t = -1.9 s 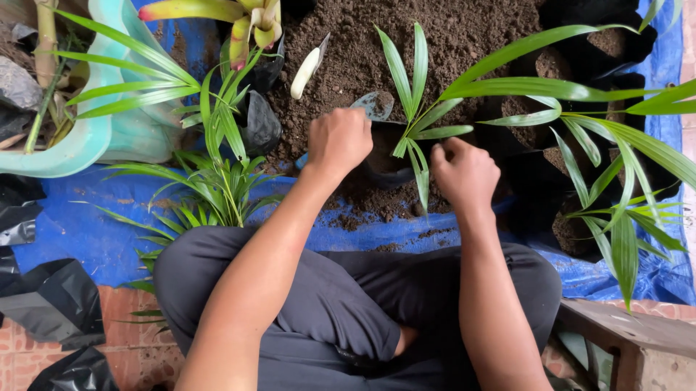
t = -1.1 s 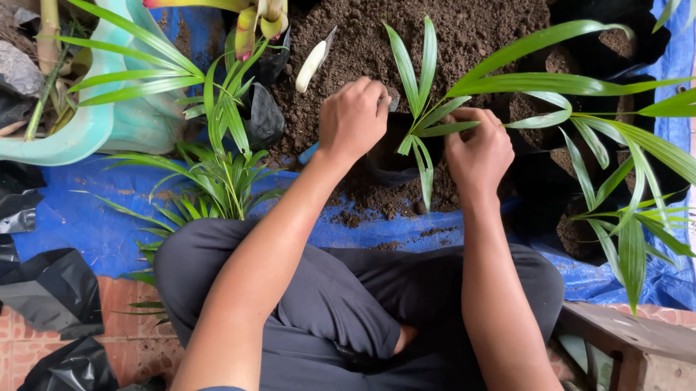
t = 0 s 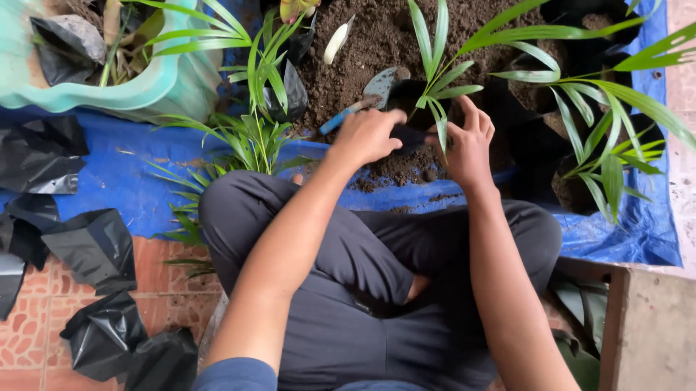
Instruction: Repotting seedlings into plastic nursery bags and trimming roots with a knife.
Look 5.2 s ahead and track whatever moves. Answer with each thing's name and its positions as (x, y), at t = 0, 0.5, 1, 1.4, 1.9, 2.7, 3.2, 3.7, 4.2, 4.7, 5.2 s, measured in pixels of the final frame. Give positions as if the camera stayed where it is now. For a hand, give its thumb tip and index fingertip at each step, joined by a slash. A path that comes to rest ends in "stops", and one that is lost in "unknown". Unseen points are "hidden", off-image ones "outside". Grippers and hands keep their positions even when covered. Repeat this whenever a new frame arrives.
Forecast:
black nursery bag with palm seedling: (414, 117) (413, 134) (414, 141) (414, 142) (418, 145) (414, 136) (411, 137) stops
left hand: (397, 142)/(401, 120) (387, 134)/(388, 133) (381, 130)/(401, 121) (378, 133)/(379, 136) (408, 120)/(393, 119) (375, 136)/(365, 146) (377, 167)/(378, 132) (375, 162)/(375, 133) (374, 158)/(375, 126) (368, 162)/(370, 131) (347, 152)/(346, 129)
right hand: (421, 141)/(433, 127) (431, 171)/(445, 155) (428, 164)/(433, 156) (452, 158)/(458, 160) (447, 149)/(463, 167) (458, 132)/(465, 137) (420, 179)/(436, 145) (417, 178)/(427, 146) (417, 177)/(423, 147) (421, 173)/(429, 145) (424, 174)/(428, 160)

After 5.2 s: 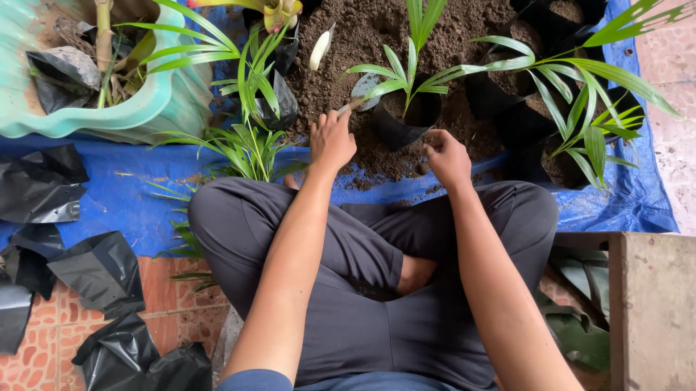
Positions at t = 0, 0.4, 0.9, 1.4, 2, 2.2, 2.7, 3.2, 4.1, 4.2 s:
left hand: (350, 135)/(347, 115) (361, 141)/(360, 118) (372, 142)/(375, 115) (372, 149)/(376, 120) (370, 147)/(373, 124) (370, 148)/(373, 125) (370, 149)/(373, 126) (330, 129)/(330, 118) (330, 138)/(330, 132) (329, 137)/(330, 131)
right hand: (425, 150)/(428, 137) (426, 147)/(430, 134) (414, 160)/(419, 135) (417, 159)/(421, 130) stops

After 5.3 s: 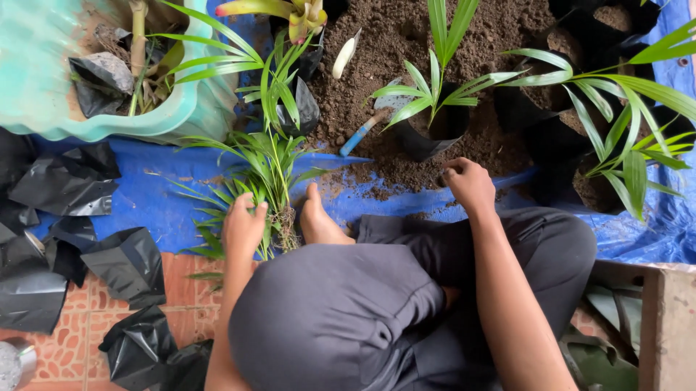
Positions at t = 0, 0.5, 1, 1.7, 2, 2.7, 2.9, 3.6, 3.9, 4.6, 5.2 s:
bare-root palm seedling with thick stem: hidden hidden (249, 179) (258, 176) (260, 186) (209, 178) (147, 185) (124, 235) (181, 248) (188, 249) (232, 210)
left hand: (260, 204)/(251, 197) (276, 184)/(269, 187) (255, 174)/(249, 178) (269, 189)/(241, 170) (277, 191)/(268, 190) (221, 181)/(213, 188) (161, 187)/(156, 193) (135, 245)/(127, 247) (174, 252)/(173, 258) (187, 260)/(193, 257) (242, 222)/(248, 215)
right hand: (450, 174)/(444, 169) (441, 173)/(437, 170) (439, 173)/(435, 169) (437, 173)/(431, 168) (437, 174)/(431, 168) (437, 176)/(431, 171) (437, 178)/(432, 172) (436, 179)/(431, 172) (433, 181)/(425, 173) (424, 183)/(416, 175) (300, 197)/(284, 220)

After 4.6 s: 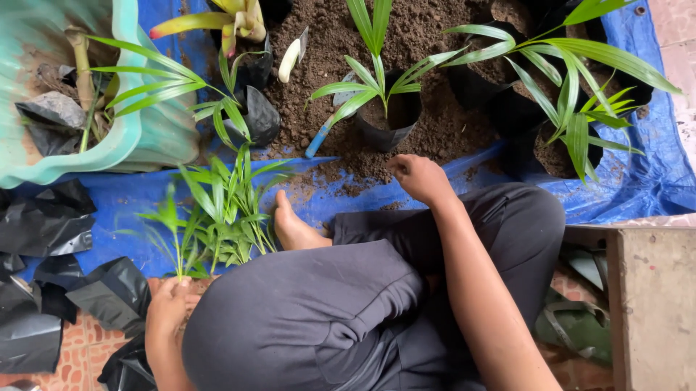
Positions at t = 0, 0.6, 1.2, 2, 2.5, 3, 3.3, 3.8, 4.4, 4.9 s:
bare-root palm seedling with thick stem: (179, 272) (199, 233) (229, 187) (38, 153) (392, 138) (459, 156) (460, 161) (443, 167) (437, 159) (427, 152)
slender bare-root palm seedling: hidden (219, 215) (384, 97) (190, 191) stops
left hand: (180, 283)/(186, 279) (212, 243)/(218, 234) (235, 191)/(250, 202) (59, 156)/(61, 146) (404, 150)/(398, 148) (448, 182)/(437, 179) (437, 183)/(431, 177) (445, 184)/(448, 168) (412, 162)/(410, 149) (408, 145)/(401, 159)
right hand: (399, 174)/(390, 168) (267, 209)/(260, 234) (346, 150)/(341, 142) (335, 191)/(326, 179) (412, 165)/(405, 140) (446, 172)/(440, 147) (433, 182)/(435, 167) (425, 179)/(431, 164) (429, 162)/(438, 151) (405, 179)/(419, 141)

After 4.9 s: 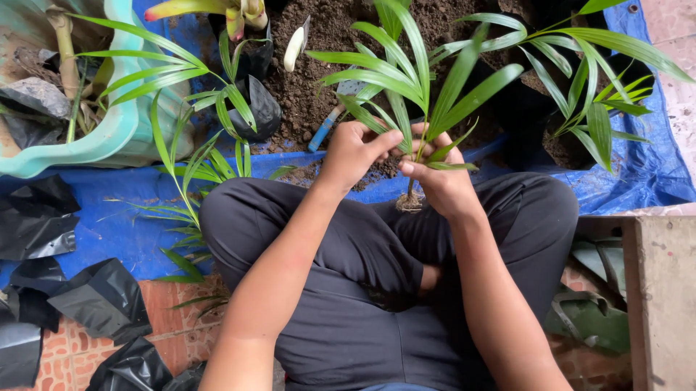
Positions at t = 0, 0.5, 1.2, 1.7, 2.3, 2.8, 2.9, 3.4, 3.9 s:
bare-root palm seedling with thick stem: (422, 139) (412, 131) (414, 131) (408, 132) (405, 131) (404, 130) (405, 129) (430, 125) (436, 122)
left hand: (404, 132)/(396, 147) (382, 116)/(378, 126) (410, 148)/(410, 135) (408, 143)/(408, 139) (406, 140)/(406, 139) (401, 138)/(399, 140) (398, 134)/(398, 134) (316, 121)/(312, 129) (323, 125)/(315, 123)
right hand: (400, 167)/(413, 129) (419, 151)/(429, 131) (414, 145)/(422, 138) (408, 150)/(412, 143) (410, 148)/(408, 146) (406, 147)/(404, 144) (409, 145)/(407, 143) (432, 136)/(433, 129) (437, 136)/(440, 128)

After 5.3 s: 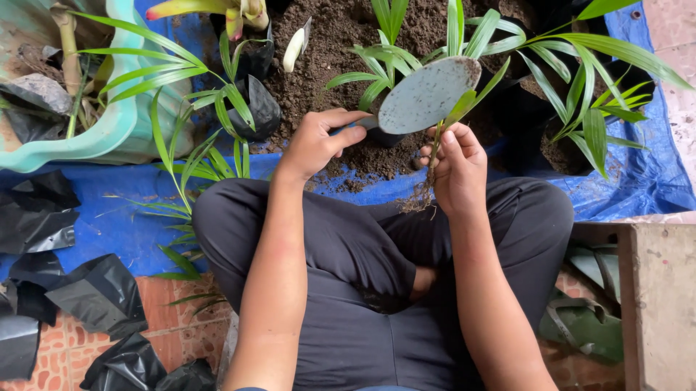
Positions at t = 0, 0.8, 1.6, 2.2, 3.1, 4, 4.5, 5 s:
blue-handled garden trowel: (386, 117) (402, 130) (409, 132) (411, 134) (420, 130) (422, 127) (420, 130) (425, 132)
white-handled knife: (296, 46) (296, 46) (296, 46) (305, 30) (421, 190) (427, 190) (430, 192) (433, 188)
bare-root palm seedling with thick stem: (445, 122) (450, 121) (457, 122) (463, 119) (475, 123) stops
left hand: (365, 130)/(368, 116) (380, 142)/(378, 126) (362, 122)/(362, 118) (306, 50)/(292, 39) (404, 215)/(402, 185) (409, 224)/(411, 191) (412, 228)/(415, 194) (415, 223)/(420, 189)
right hand: (450, 134)/(445, 128) (453, 133)/(452, 133) (463, 132)/(467, 132) (465, 131)/(464, 129) (478, 132)/(483, 132) (477, 129)/(483, 134) stops

